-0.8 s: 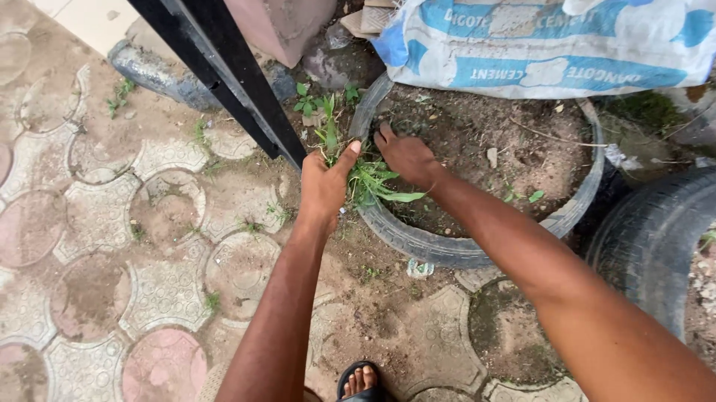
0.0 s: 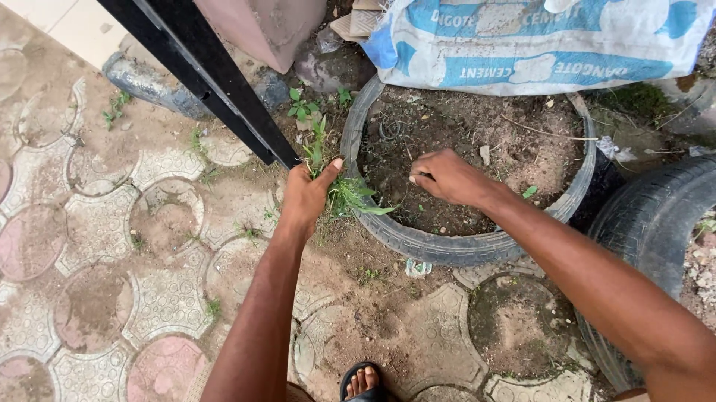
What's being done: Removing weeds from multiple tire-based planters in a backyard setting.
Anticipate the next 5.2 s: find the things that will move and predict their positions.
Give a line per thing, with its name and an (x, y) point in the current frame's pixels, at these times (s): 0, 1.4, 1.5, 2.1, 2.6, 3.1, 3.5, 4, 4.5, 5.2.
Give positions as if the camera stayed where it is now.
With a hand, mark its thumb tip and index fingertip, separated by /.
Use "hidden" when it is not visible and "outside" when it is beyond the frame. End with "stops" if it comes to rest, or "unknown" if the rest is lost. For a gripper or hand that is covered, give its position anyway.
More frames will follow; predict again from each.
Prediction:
bunch of green weeds: (339, 189) (355, 190) (363, 189) (347, 189) (335, 198) (347, 199) (352, 187) (352, 188) (375, 192) (348, 192)
left hand: (336, 162)/(330, 168) (351, 163)/(339, 175) (361, 165)/(356, 177) (342, 167)/(336, 173) (330, 173)/(338, 177) (343, 173)/(350, 179) (346, 162)/(352, 171) (345, 162)/(351, 166) (366, 171)/(375, 175) (349, 171)/(347, 173)
right hand: (416, 180)/(421, 182) (402, 140)/(402, 139) (399, 141)/(399, 138) (402, 133)/(403, 125) (402, 120)/(393, 111) (406, 130)/(403, 129) (389, 134)/(412, 124) (402, 139)/(403, 142) (381, 162)/(378, 166) (402, 150)/(408, 142)

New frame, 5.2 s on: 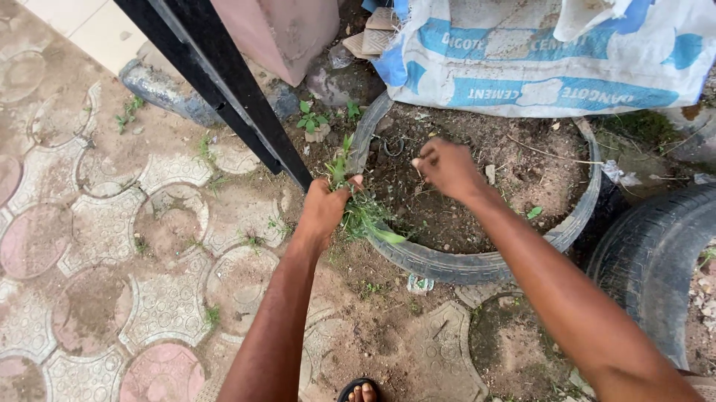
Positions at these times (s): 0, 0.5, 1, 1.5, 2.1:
bunch of green weeds: (356, 204) (360, 210) (368, 211) (366, 212) (395, 243)
left hand: (358, 184)/(355, 186) (362, 187)/(357, 191) (370, 188)/(363, 190) (359, 195)/(351, 192) (404, 224)/(401, 224)
right hand: (410, 165)/(417, 157) (404, 171)/(409, 166) (402, 165)/(402, 166) (395, 188)/(389, 187) (430, 232)/(424, 221)

